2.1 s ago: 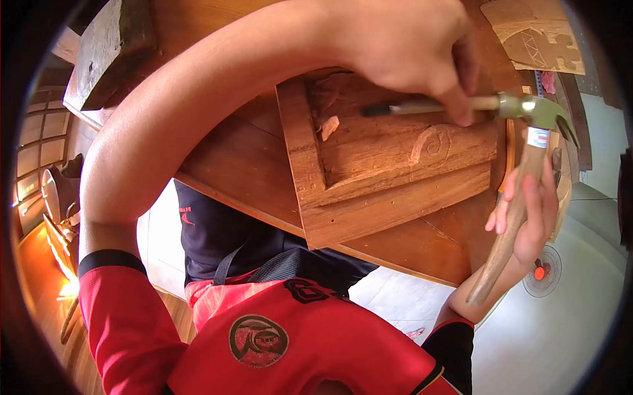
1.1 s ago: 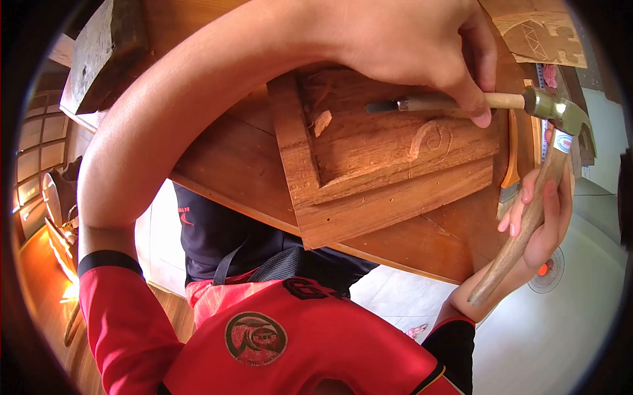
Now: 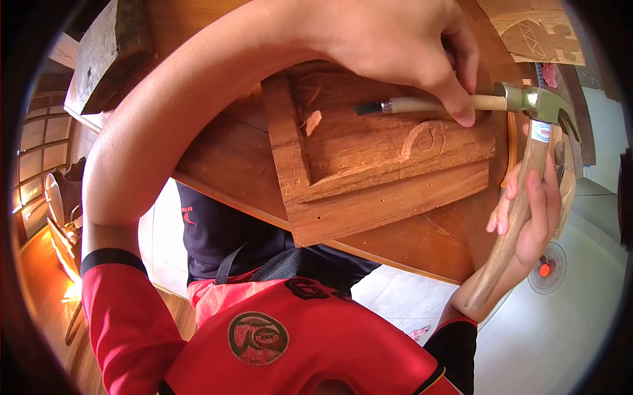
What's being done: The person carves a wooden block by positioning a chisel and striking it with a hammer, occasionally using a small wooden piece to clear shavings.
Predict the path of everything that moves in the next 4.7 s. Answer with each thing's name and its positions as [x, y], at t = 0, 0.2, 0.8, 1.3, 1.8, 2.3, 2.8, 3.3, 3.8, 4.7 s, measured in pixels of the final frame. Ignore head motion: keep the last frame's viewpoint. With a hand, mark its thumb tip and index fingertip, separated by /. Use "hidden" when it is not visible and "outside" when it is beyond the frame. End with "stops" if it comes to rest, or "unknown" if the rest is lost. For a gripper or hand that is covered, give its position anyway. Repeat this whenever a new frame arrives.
small chisel with pale wooden handle: [432, 104] [431, 106] [423, 103] [420, 102] [414, 100] [406, 101] [400, 105] [389, 107] [380, 108] [375, 111]
claw hammer with wooden handle: [529, 176] [527, 173] [542, 182] [519, 194] [517, 193] [525, 198] [500, 206] [492, 208] [499, 209] [499, 193]
left hand: [488, 118]/[459, 92] [507, 122]/[472, 96] [465, 108]/[442, 95] [464, 115]/[438, 93] [464, 108]/[441, 89] [459, 114]/[431, 92] [448, 118]/[424, 100] [442, 123]/[413, 101] [428, 127]/[402, 102] [431, 130]/[405, 101]
right hand: [542, 167]/[529, 126] [536, 163]/[521, 127] [549, 178]/[537, 140] [531, 183]/[519, 146] [527, 186]/[519, 148] [540, 190]/[526, 150] [515, 200]/[508, 158] [502, 200]/[494, 162] [510, 203]/[501, 162] [516, 180]/[503, 147]

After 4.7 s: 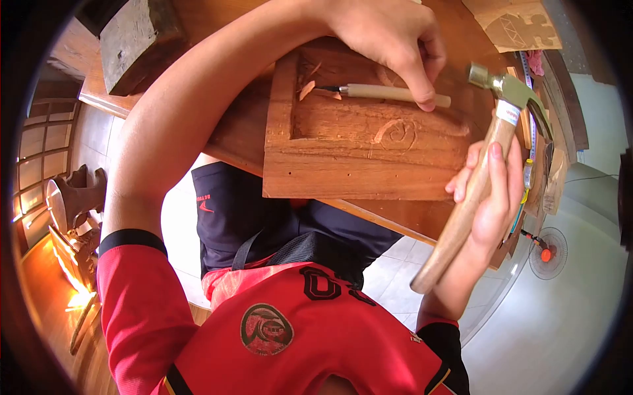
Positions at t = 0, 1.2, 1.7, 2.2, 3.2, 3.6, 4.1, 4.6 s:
small chisel with pale wooden handle: [384, 93] [374, 90] [430, 59] [422, 57] [446, 78] [454, 78] [463, 86] [471, 88]
claw hammer with wooden handle: [491, 158] [475, 189] [501, 124] [501, 124] [520, 134] [528, 137] [542, 146] [534, 144]
carved wooden block: [364, 122] [354, 125] [389, 113] [379, 119] stops
left hand: [429, 104]/[406, 85] [425, 105]/[397, 87] [480, 44]/[465, 42] [474, 48]/[478, 43] [467, 73]/[477, 70] [486, 72]/[493, 72] [501, 81]/[487, 82] [502, 97]/[503, 96]
right hand: [503, 144]/[490, 121] [490, 184]/[480, 146] [512, 106]/[495, 94] [509, 113]/[491, 92] [531, 125]/[514, 93] [538, 128]/[521, 95] [554, 142]/[543, 109] [544, 137]/[532, 107]

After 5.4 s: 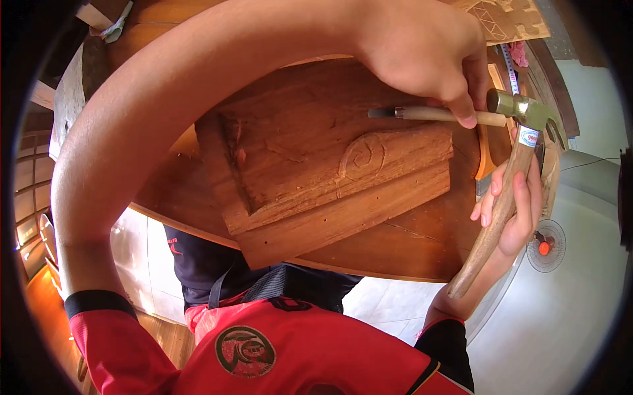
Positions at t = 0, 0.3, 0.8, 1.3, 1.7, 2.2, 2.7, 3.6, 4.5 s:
small chisel with pale wooden handle: [437, 114] [431, 111] [439, 96] [439, 96] [436, 99] [433, 94] [429, 92] [409, 108] [421, 104]
left hand: [482, 115]/[475, 107] [483, 113]/[475, 104] [477, 96]/[462, 93] [482, 102]/[472, 100] [486, 101]/[470, 101] [483, 100]/[462, 93] [467, 92]/[452, 85] [453, 112]/[451, 109] [469, 120]/[460, 121]

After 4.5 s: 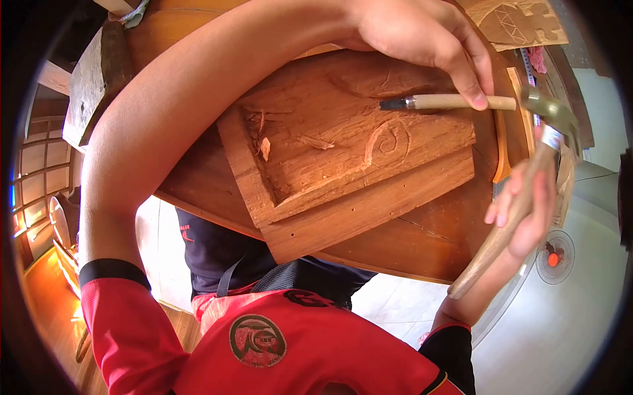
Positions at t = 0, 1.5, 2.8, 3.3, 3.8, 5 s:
small chisel with pale wooden handle: [448, 101] [444, 102] [428, 109] [416, 110] [409, 111] [440, 116]
claw hammer with wooden handle: [534, 178] [530, 178] [524, 179] [519, 179] [505, 182] [514, 179]
left hand: [495, 118]/[485, 120] [482, 114]/[475, 110] [467, 131]/[462, 116] [446, 144]/[431, 93] [449, 144]/[432, 93] [509, 141]/[467, 126]
right hand: [546, 171]/[536, 131] [543, 169]/[532, 133] [535, 169]/[525, 132] [532, 168]/[517, 133] [519, 170]/[506, 136] [525, 164]/[509, 134]

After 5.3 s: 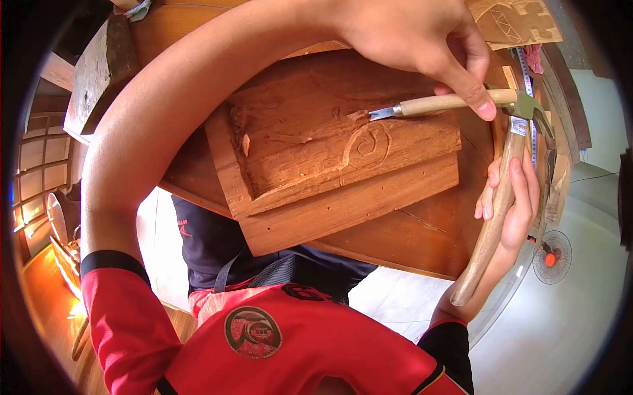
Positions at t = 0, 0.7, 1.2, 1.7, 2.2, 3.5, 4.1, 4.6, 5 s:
small chisel with pale wooden handle: [443, 102] [426, 108] [431, 101] [425, 104] [417, 107] [398, 114] [362, 113] [360, 115] [406, 125]
claw hammer with wooden handle: [509, 173] [519, 179] [520, 179] [526, 177] [507, 175] [499, 181] [521, 179] [508, 176] [504, 180]
left hand: [491, 113]/[459, 100] [467, 117]/[432, 97] [497, 117]/[461, 104] [464, 111]/[431, 93] [458, 131]/[425, 93] [437, 126]/[423, 97] [425, 143]/[420, 95] [416, 109]/[399, 85] [378, 104]/[378, 95]
right hand: [520, 157]/[503, 135] [533, 168]/[519, 133] [533, 171]/[520, 133] [536, 166]/[524, 130] [519, 164]/[506, 132] [508, 173]/[496, 137] [537, 169]/[524, 134] [521, 160]/[503, 135] [516, 161]/[497, 138]

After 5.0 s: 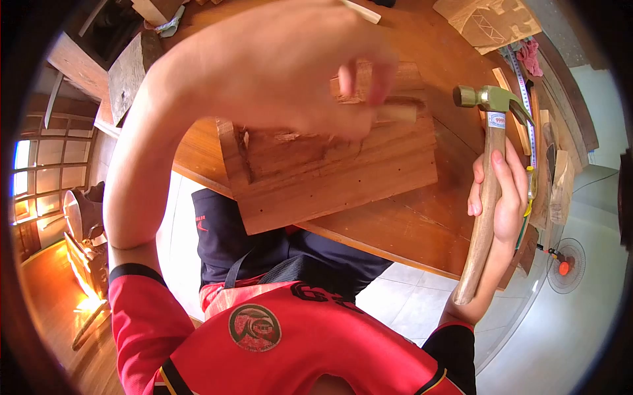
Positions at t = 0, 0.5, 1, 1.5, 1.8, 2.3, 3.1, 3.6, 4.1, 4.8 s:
small chisel with pale wooden handle: [381, 114] [336, 112] [242, 65] [312, 115] [325, 119] [304, 95] [325, 105] [398, 87] stops
claw hammer with wooden handle: [493, 168] [486, 169] [483, 168] [479, 168] [478, 167] [476, 167] [474, 167] [479, 165] [494, 164] [515, 170]
left hand: [357, 99]/[357, 93] [311, 122]/[339, 100] [249, 89]/[266, 73] [290, 129]/[313, 115] [304, 128]/[319, 113] [298, 115]/[316, 99] [300, 117]/[319, 98] [450, 91]/[439, 81] [441, 85]/[448, 77] [432, 76]/[466, 83]
right hand: [501, 147]/[482, 130] [491, 148]/[475, 131] [488, 148]/[474, 129] [485, 147]/[469, 129] [482, 148]/[467, 129] [481, 148]/[466, 129] [477, 148]/[463, 131] [482, 146]/[468, 129] [501, 149]/[488, 124] [526, 164]/[512, 129]

